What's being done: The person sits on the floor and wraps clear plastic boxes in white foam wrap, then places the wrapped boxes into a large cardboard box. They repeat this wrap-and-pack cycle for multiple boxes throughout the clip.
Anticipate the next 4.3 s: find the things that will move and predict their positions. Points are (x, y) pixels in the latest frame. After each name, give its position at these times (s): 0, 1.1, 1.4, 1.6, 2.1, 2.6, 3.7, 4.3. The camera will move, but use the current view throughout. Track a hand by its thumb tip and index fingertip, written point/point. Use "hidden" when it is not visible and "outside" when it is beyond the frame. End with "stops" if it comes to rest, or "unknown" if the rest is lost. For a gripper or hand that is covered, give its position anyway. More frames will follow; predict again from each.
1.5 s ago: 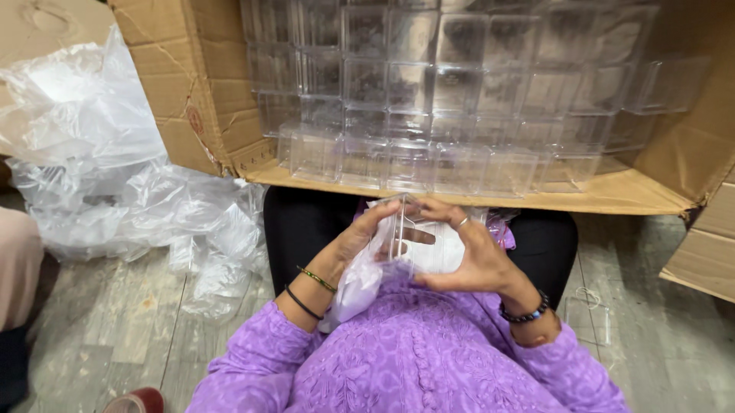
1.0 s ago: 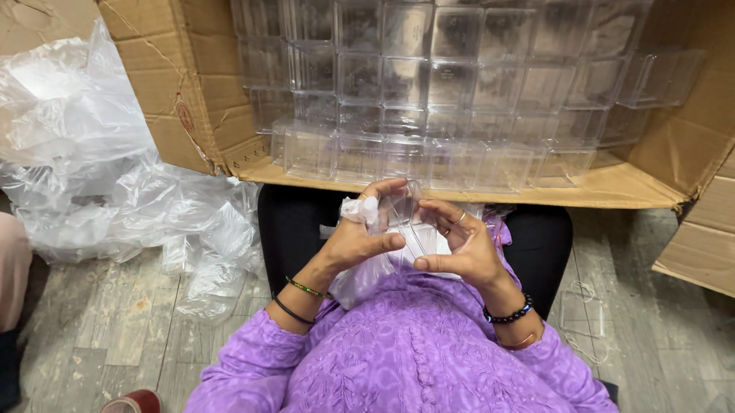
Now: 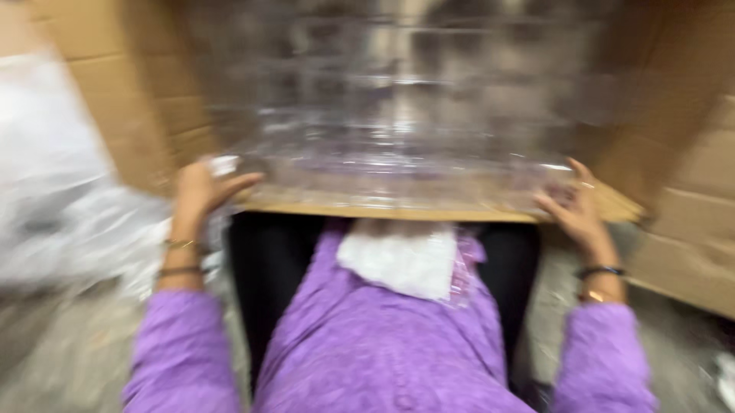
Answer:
crumpled white plastic wrap: (222, 172) (220, 202) (215, 207) (212, 207) (217, 207) (299, 93) (406, 202) (381, 202)
left hand: (255, 180)/(222, 185) (252, 199)/(217, 211) (247, 201)/(212, 214) (246, 202)/(213, 214) (252, 201)/(229, 210) (336, 78)/(327, 58) (490, 215)/(478, 205) (446, 217)/(436, 202)
right hand: (537, 202)/(567, 162) (559, 168)/(598, 142) (573, 112)/(639, 71) (586, 124)/(643, 82) (535, 198)/(577, 168) (582, 56)/(618, 36) (559, 215)/(614, 181) (597, 133)/(646, 99)

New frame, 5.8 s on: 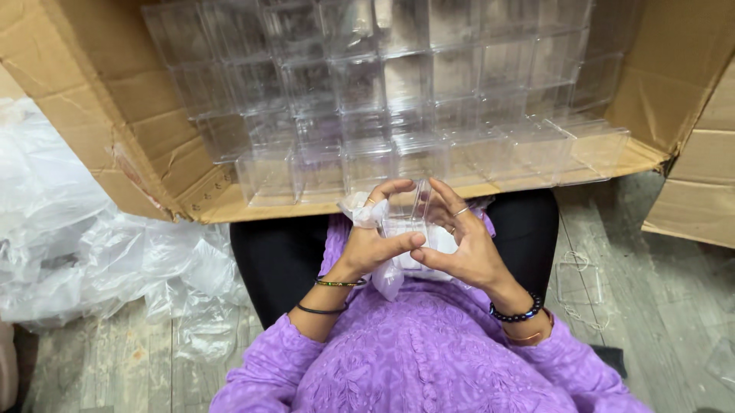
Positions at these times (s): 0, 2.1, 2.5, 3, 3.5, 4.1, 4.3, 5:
crumpled white plastic wrap: (367, 229) (329, 212) (379, 222) (364, 266) (353, 262) (347, 272) (347, 272) (340, 255)
clear plastic box: hidden hidden (426, 191) (414, 218) (394, 225) (386, 236) (379, 230) (389, 215)
left hand: (421, 239)/(408, 185) (366, 196)/(364, 194) (383, 196)/(409, 153) (341, 215)/(380, 185) (362, 243)/(368, 182) (366, 264)/(376, 200) (381, 252)/(374, 201) (389, 234)/(368, 201)

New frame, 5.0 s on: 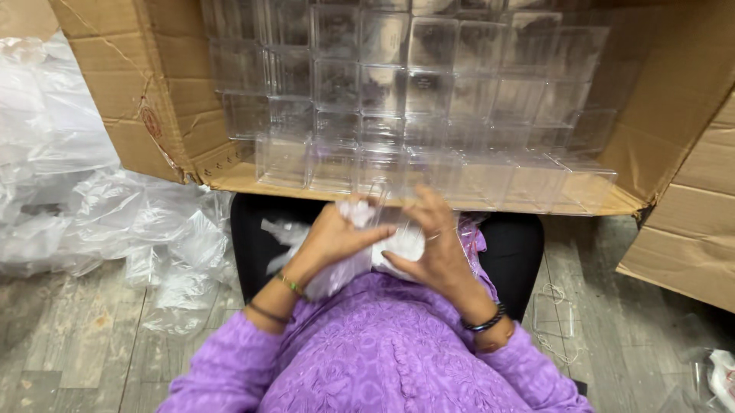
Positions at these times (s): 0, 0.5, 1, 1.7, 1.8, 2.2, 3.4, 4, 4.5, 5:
crumpled white plastic wrap: (339, 243) (364, 212) (288, 207) (296, 203) (294, 199) (309, 203) (283, 207) (286, 216) (233, 203) (261, 212)
clear plastic box: (393, 212) (420, 188) (415, 190) hidden hidden hidden hidden hidden hidden hidden
clear plastic box: hidden hidden (561, 63) (437, 122) (387, 150) (372, 182) hidden hidden hidden hidden
clear plastic box: hidden hidden hidden hidden hidden hidden hidden (583, 61) (362, 116) (280, 161)
left hand: (389, 230)/(373, 197) (413, 197)/(394, 180) (325, 197)/(316, 191) (324, 176)/(318, 175) (322, 170)/(315, 169) (350, 191)/(338, 180) (312, 191)/(288, 177) (316, 202)/(291, 207) (246, 167)/(243, 171) (276, 186)/(266, 190)
right hand: (391, 251)/(415, 203) (597, 172)/(637, 158) (563, 77)/(573, 36) (463, 137)/(466, 80) (401, 170)/(393, 113) (479, 103)/(487, 77) (339, 165)/(342, 127) (575, 55)/(646, 12) (369, 148)/(373, 79) (300, 203)/(279, 150)

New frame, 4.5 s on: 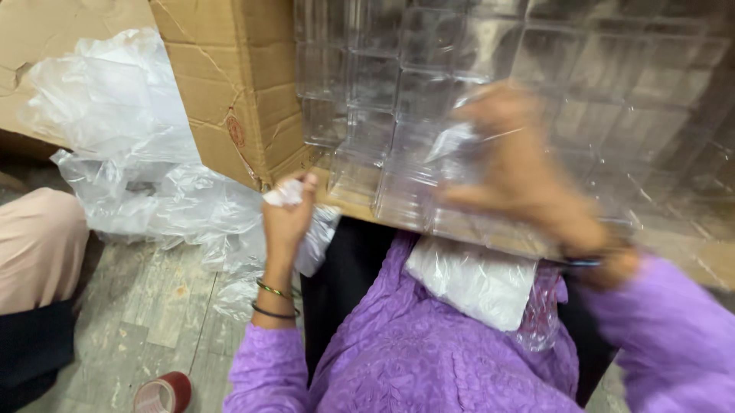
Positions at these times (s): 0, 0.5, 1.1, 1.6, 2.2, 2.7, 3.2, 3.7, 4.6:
crumpled white plastic wrap: (299, 212) (324, 222) (367, 268) (376, 265) (380, 267) (375, 271) (293, 188) (305, 201) (293, 329)
clear plastic box: (450, 155) (351, 182) stops
thin clear plastic bag: hidden hidden (408, 311) (413, 318) (412, 322) (410, 320) (330, 228) (340, 192) (309, 255)
left hand: (315, 178)/(311, 179) (342, 199)/(331, 200) (402, 256)/(402, 246) (410, 262)/(404, 255) (419, 261)/(416, 260) (412, 262)/(419, 264) (315, 171)/(322, 164) (321, 159)/(328, 152) (283, 281)/(300, 279)
right hand: (450, 185)/(469, 113) (364, 224)/(351, 171) (436, 260)/(431, 251) (437, 258)/(433, 256) (446, 258)/(439, 263) (451, 248)/(443, 256) (388, 187)/(392, 177) (382, 167)/(386, 171) (354, 266)/(346, 253)

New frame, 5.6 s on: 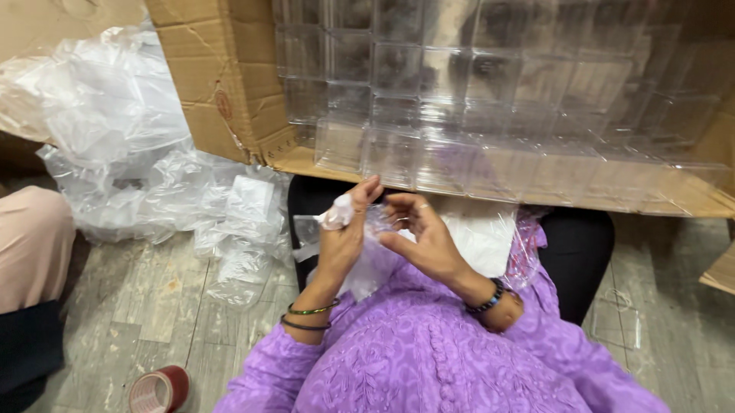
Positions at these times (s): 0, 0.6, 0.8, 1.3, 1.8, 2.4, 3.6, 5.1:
crumpled white plastic wrap: (342, 227) (356, 218) (360, 220) (335, 150) (299, 222) (327, 324) (345, 207) (380, 217)
thin clear plastic bag: (373, 239) (390, 246) (387, 251) (378, 195) (341, 223) (375, 269) hidden hidden
thin clear plastic bag: hidden hidden hidden hidden hidden hidden (388, 214) (411, 254)
left hand: (360, 195)/(372, 182) (391, 210)/(384, 212) (386, 201)/(389, 214) (354, 141)/(358, 136) (312, 189)/(314, 191) (345, 267)/(359, 264) (356, 181)/(371, 174) (412, 205)/(412, 213)
right hand: (395, 228)/(397, 207) (416, 206)/(413, 210) (419, 207)/(413, 215) (414, 152)/(421, 143) (379, 190)/(380, 191) (341, 238)/(341, 238) (398, 222)/(404, 199) (434, 214)/(430, 216)

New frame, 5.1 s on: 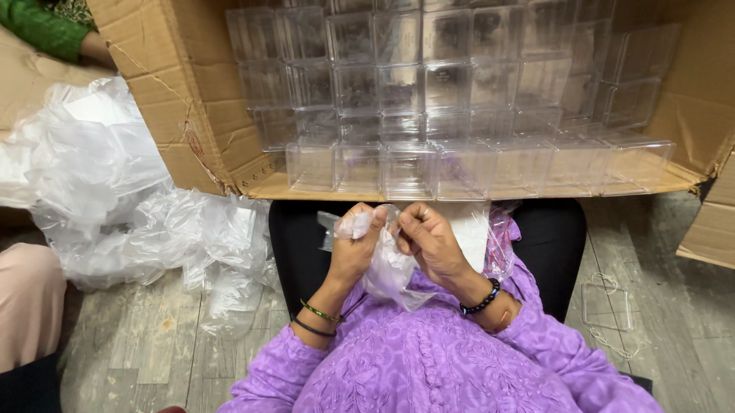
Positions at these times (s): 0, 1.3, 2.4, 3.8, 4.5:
crumpled white plastic wrap: (356, 229) (337, 202) (317, 267) (366, 237) (364, 246)
thin clear plastic bag: (390, 262) (389, 212) (328, 208) hidden hidden
left hand: (386, 214)/(387, 222) (360, 185)/(363, 176) (316, 240)/(316, 236) (390, 245)/(406, 191) (378, 235)/(407, 216)
right hand: (407, 220)/(403, 223) (426, 190)/(425, 189) (339, 219)/(336, 205) (453, 208)/(449, 204) (437, 214)/(434, 208)

